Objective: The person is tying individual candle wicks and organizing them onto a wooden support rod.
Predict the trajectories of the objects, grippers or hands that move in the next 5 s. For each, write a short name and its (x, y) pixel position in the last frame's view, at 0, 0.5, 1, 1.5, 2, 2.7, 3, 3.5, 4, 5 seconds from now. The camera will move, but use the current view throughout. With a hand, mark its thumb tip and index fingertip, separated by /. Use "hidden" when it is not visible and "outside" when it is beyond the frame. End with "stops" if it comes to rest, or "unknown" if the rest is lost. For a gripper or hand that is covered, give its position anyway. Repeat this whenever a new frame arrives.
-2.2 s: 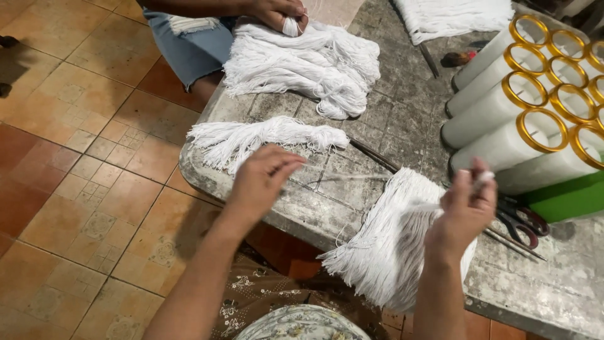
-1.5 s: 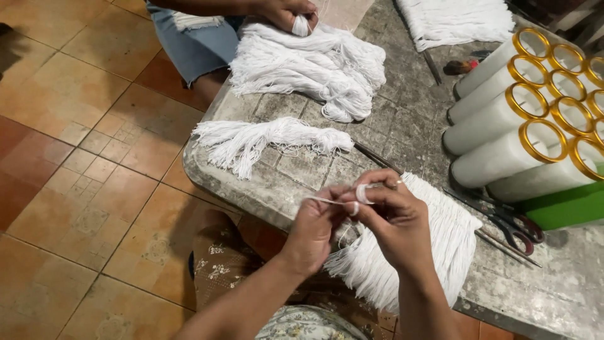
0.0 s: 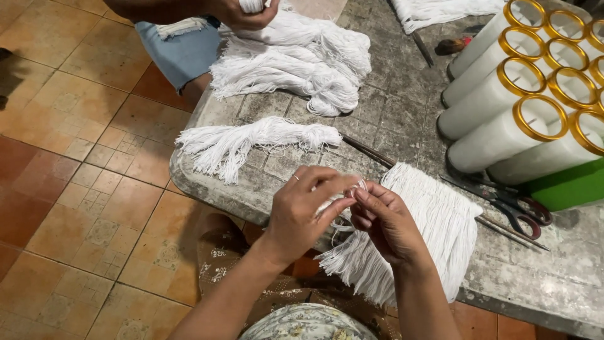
small twisted bundle of white wicks: (259, 138) (259, 138) (259, 138) (259, 138) (259, 138) (259, 138) (257, 139) (262, 150) stops
thin bunch of knotted white wicks: (359, 187) (351, 189) (360, 188) (359, 181) (354, 194) (417, 172) (376, 177) (352, 165) (361, 171) (382, 185)
left hand: (349, 197)/(353, 181) (337, 186)/(333, 190) (319, 177)/(309, 168) (330, 197)/(332, 182) (340, 176)/(351, 172) (340, 184)/(353, 189) (310, 152)/(314, 129) (311, 172)/(313, 157) (312, 153)/(316, 148) (281, 192)/(278, 185)
right hand: (358, 192)/(353, 197) (351, 189)/(348, 194) (357, 187)/(352, 195) (334, 191)/(338, 195) (379, 178)/(356, 172) (435, 170)/(417, 151) (385, 181)/(380, 183) (333, 167)/(336, 164) unknown

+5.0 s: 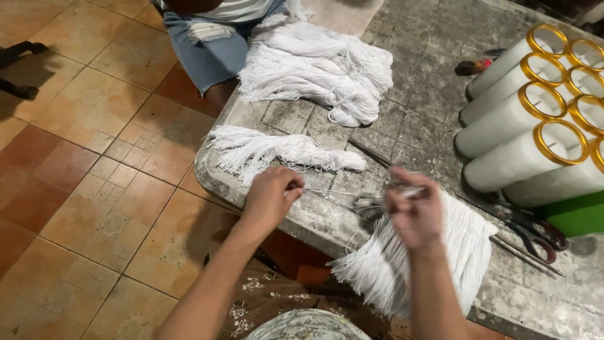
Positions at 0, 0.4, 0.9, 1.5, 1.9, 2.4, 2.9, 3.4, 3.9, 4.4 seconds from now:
thin bunch of knotted white wicks: (401, 194) (359, 195) (382, 206) (382, 207) (381, 209) (408, 198) (437, 203) (384, 193) (409, 211) (409, 198)
left hand: (301, 194)/(299, 188) (324, 199)/(317, 199) (334, 193)/(339, 186) (350, 196)/(353, 191) (350, 196)/(352, 192) (364, 208)/(374, 203) (316, 187)/(312, 183) (350, 211)/(347, 211) (367, 217)/(374, 209) (387, 240)/(383, 235)
right hand: (416, 181)/(407, 174) (322, 208)/(322, 198) (356, 204)/(351, 203) (356, 206)/(349, 209) (351, 209)/(350, 211) (372, 191)/(370, 191) (410, 204)/(414, 203) (354, 200)/(357, 192) (388, 224)/(390, 219) (386, 207)/(389, 203)

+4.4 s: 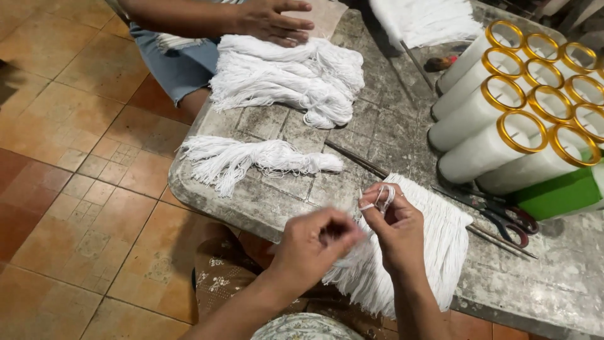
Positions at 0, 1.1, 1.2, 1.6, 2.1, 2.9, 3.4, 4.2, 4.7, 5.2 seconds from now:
thin bunch of knotted white wicks: (382, 196) (354, 205) (348, 212) (361, 206) (353, 205) (354, 214) (346, 174) (355, 171) (396, 180) (364, 178)
left hand: (362, 241)/(358, 235) (337, 205)/(338, 207) (333, 202)/(335, 205) (323, 196)/(325, 201) (340, 203)/(345, 199) (324, 221)/(319, 233) (295, 172)/(300, 159) (311, 179)/(317, 174) (308, 175)/(312, 166) (316, 184)/(317, 177)
right hand: (362, 207)/(364, 203) (355, 206)/(349, 211) (354, 209)/(349, 216) (354, 207)/(351, 216) (336, 216)/(338, 221) (379, 194)/(387, 208) (315, 187)/(322, 174) (330, 171)/(330, 170) (371, 187)/(369, 184) (344, 173)/(341, 175)

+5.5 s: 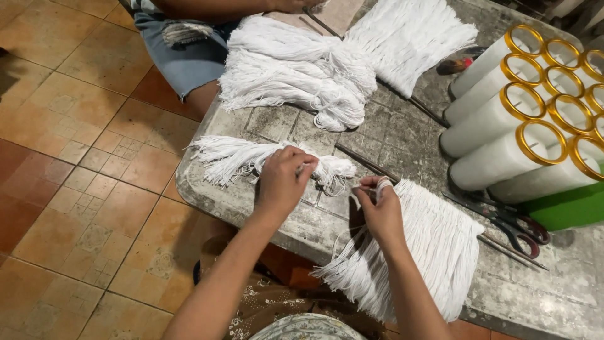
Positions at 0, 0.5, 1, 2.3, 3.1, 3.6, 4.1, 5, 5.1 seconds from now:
thin bunch of knotted white wicks: (382, 187) (364, 174) (437, 233) (401, 214) (438, 243) (435, 243) (432, 241) (438, 227) (436, 229)
left hand: (315, 167)/(315, 164) (335, 189)/(340, 178) (323, 176)/(334, 166) (374, 216)/(367, 228) (290, 199)/(293, 202) (309, 194)/(307, 193) (310, 224)/(307, 211) (246, 176)/(245, 175) (248, 172)/(242, 172)
right hand: (353, 197)/(359, 188) (339, 179)/(349, 181) (408, 240)/(408, 244) (365, 230)/(373, 228) (467, 206)/(473, 222) (463, 205)/(468, 221) (458, 203)/(464, 220) (427, 219)/(426, 222) (418, 220)/(415, 216)

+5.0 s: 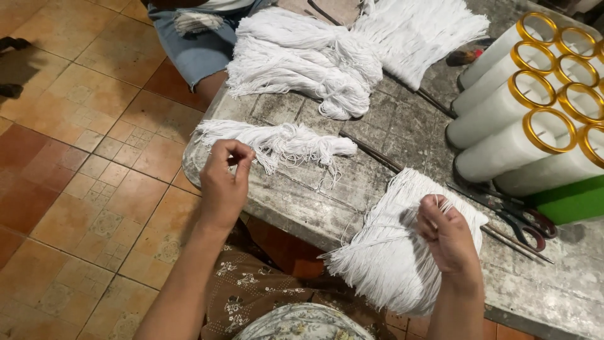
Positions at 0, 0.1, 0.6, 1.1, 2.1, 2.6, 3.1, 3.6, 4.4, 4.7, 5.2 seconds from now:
thin bunch of knotted white wicks: (436, 210) (434, 211) (435, 219) (398, 191) (402, 199) (396, 219) (405, 207) (394, 205) (386, 206) (390, 208) (376, 215)
left hand: (248, 156)/(247, 154) (250, 152)/(243, 151) (280, 181)/(277, 173) (341, 178)/(340, 174) (355, 230)/(354, 237) (359, 217)/(364, 206) (387, 246)/(381, 240) (369, 203)/(369, 194) (341, 187)/(335, 180) (348, 192)/(340, 178) (364, 186)/(363, 169)
right hand: (428, 204)/(427, 207) (418, 204)/(416, 201) (486, 194)/(485, 187) (372, 195)/(381, 186) (365, 201)/(364, 194) (376, 218)/(373, 212) (383, 203)/(385, 200) (377, 205)/(375, 213) (370, 204)/(374, 217) (378, 200)/(356, 202) (379, 210)/(374, 176)

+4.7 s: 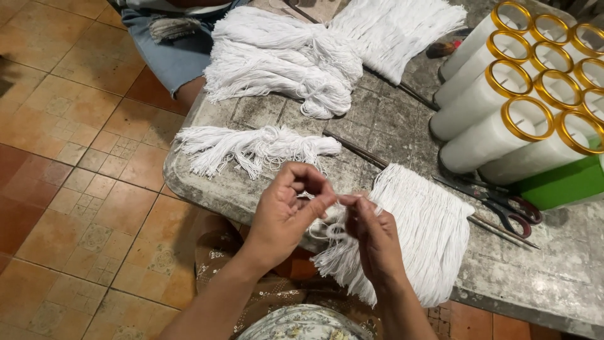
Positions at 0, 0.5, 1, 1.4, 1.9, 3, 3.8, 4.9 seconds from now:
thin bunch of knotted white wicks: (373, 210) (359, 217) (381, 212) (377, 214) (364, 222) (345, 220) (361, 220) (383, 223)
left hand: (328, 196)/(320, 182) (343, 190)/(342, 173) (354, 212)/(345, 198) (337, 206)/(339, 209) (310, 183)/(315, 184) (330, 207)/(332, 204) (297, 208)/(300, 213) (343, 238)/(346, 255)
right hand: (362, 201)/(340, 204) (364, 211)/(358, 176) (353, 199)/(352, 199) (350, 203)/(350, 204) (343, 215)/(335, 218) (347, 206)/(332, 203) (393, 187)/(385, 202) (424, 191)/(410, 201)

